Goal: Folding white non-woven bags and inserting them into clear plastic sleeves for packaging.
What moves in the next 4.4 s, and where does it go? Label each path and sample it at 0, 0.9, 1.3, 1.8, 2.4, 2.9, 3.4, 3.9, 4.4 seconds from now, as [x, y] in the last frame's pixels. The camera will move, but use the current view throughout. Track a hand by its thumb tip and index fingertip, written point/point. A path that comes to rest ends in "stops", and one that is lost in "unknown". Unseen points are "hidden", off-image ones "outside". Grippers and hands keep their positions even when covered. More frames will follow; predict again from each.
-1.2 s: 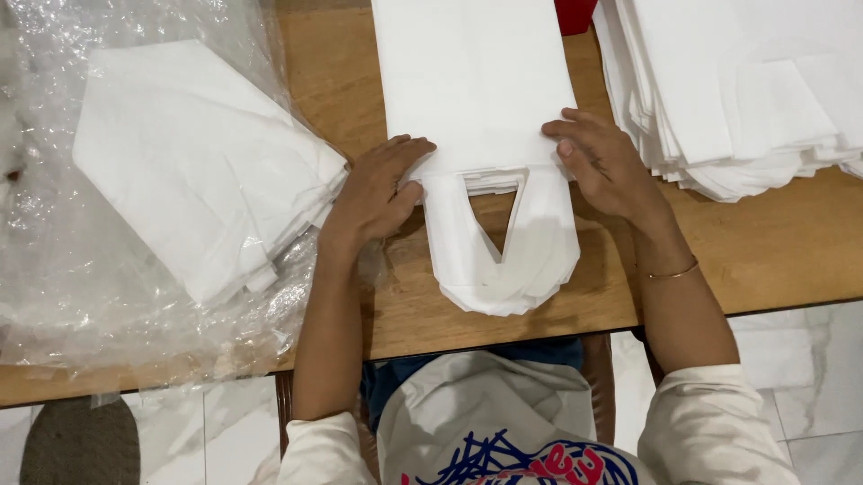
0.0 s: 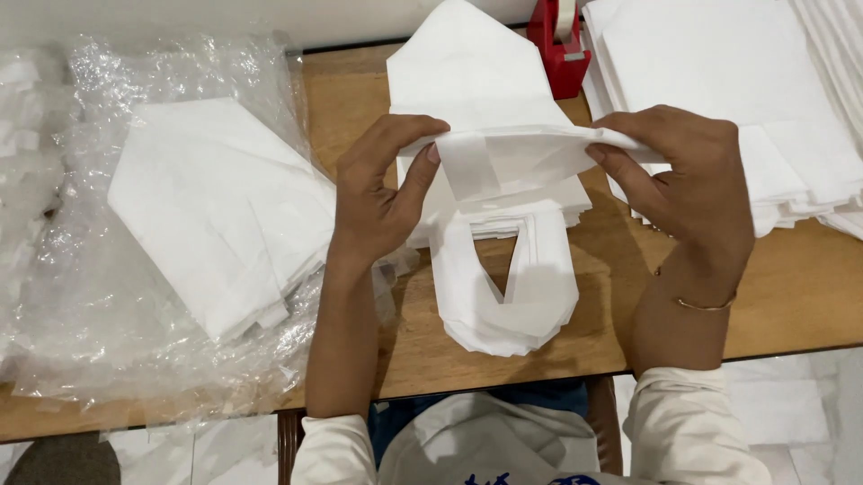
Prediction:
white non-woven bag: [519, 151] [538, 100] [507, 122] [492, 145] [487, 161] [496, 168] [545, 153] [489, 140] [480, 158]
left hand: [432, 149]/[441, 130] [506, 170]/[453, 116] [513, 157]/[545, 131] [511, 219]/[539, 183] [523, 192]/[507, 118] [524, 179]/[494, 152] [478, 170]/[441, 137] [384, 136]/[410, 155] [418, 151]/[445, 168]
right hand: [597, 137]/[599, 126] [599, 114]/[619, 106] [566, 114]/[585, 92] [598, 81]/[596, 45] [603, 195]/[555, 131] [574, 178]/[560, 162] [705, 154]/[742, 144] [652, 132]/[681, 111] [554, 159]/[559, 158]

